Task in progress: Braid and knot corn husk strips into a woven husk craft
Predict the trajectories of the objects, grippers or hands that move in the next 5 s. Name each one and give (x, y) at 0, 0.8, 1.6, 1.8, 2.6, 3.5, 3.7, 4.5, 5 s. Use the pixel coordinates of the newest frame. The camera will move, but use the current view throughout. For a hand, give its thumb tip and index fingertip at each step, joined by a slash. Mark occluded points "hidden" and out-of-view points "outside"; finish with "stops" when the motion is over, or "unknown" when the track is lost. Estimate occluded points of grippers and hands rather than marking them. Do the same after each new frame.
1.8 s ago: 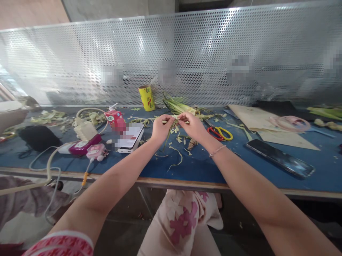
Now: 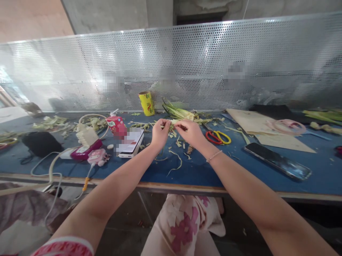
left hand: (169, 122)/(170, 125) (172, 123)/(173, 126) (172, 123)/(172, 126) (172, 124)/(172, 126) (172, 123)/(172, 127) (176, 125)/(171, 133) (178, 126)/(171, 134) (174, 117)/(167, 129) (175, 120)/(169, 129)
right hand: (176, 127)/(173, 129) (174, 124)/(175, 125) (178, 122)/(181, 126) (178, 121)/(181, 125) (179, 117)/(182, 122) (176, 119)/(180, 125) (175, 120)/(181, 125) (177, 122)/(182, 125) (178, 119)/(182, 123)

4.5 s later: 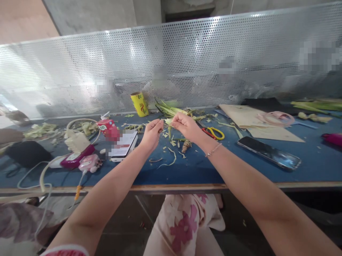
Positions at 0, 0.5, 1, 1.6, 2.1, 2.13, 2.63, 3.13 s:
left hand: (165, 117)/(159, 130) (167, 121)/(162, 130) (170, 123)/(167, 127) (168, 120)/(167, 127) (169, 121)/(167, 127) (169, 121)/(167, 127) (169, 120)/(167, 127) (169, 124)/(167, 127)
right hand: (168, 122)/(174, 125) (170, 119)/(174, 123) (171, 118)/(174, 123) (168, 125)/(170, 126) (168, 130)/(169, 127) (168, 130)/(169, 127) (168, 130)/(168, 128) (172, 128)/(174, 129)

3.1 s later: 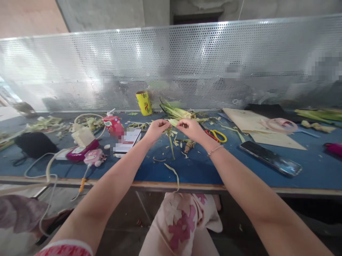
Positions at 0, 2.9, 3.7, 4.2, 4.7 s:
braided corn husk strip: (172, 126) (170, 131) (172, 135) stops
left hand: (173, 124)/(170, 126) (171, 127)/(169, 130) (171, 130)/(171, 134) (171, 131)/(171, 134) (171, 128)/(170, 131)

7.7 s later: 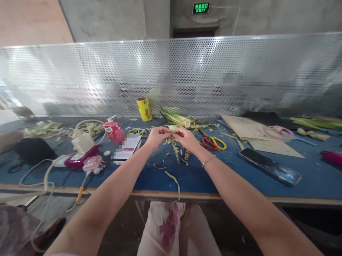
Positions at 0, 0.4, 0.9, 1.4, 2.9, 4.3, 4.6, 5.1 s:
right hand: (173, 135)/(172, 135) (171, 135)/(172, 137) (170, 135)/(172, 137) (170, 135)/(170, 135) (174, 143)/(175, 144) (169, 145)/(174, 148) (172, 138)/(179, 143) (201, 131)/(203, 131)

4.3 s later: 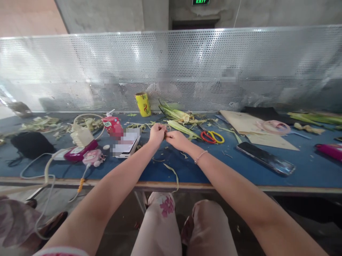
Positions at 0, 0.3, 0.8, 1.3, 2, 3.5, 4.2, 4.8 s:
braided corn husk strip: (166, 132) (168, 130) (169, 136) (169, 134) hidden (161, 123) stops
red and yellow scissors: (210, 137) (210, 137) (210, 137) (207, 135) (184, 130) stops
left hand: (166, 127)/(166, 130) (172, 125)/(168, 130) (176, 132)/(170, 131) (170, 129)/(170, 130) unknown
right hand: (167, 139)/(172, 142) (170, 132)/(177, 137) (200, 125)/(202, 125) (204, 135)/(209, 134) (178, 133)/(184, 124) (178, 132)/(181, 126) (176, 134)/(182, 128) (178, 134)/(184, 132)

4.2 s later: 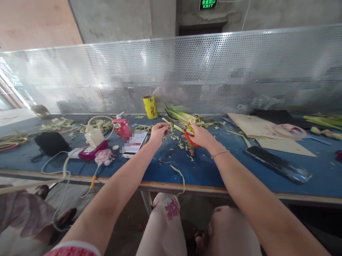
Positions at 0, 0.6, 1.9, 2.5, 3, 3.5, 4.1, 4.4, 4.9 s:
red and yellow scissors: (188, 132) (188, 131) (189, 133) (189, 131) (191, 131) (191, 128) (186, 132) (187, 130) (192, 126)
right hand: (182, 136)/(188, 130) (184, 136)/(190, 134) (184, 135)/(191, 126) (185, 134)/(191, 128) (186, 133)/(192, 132) (186, 132)/(194, 125) (182, 134)/(188, 127) (183, 132)/(190, 128) (188, 127)/(192, 126)

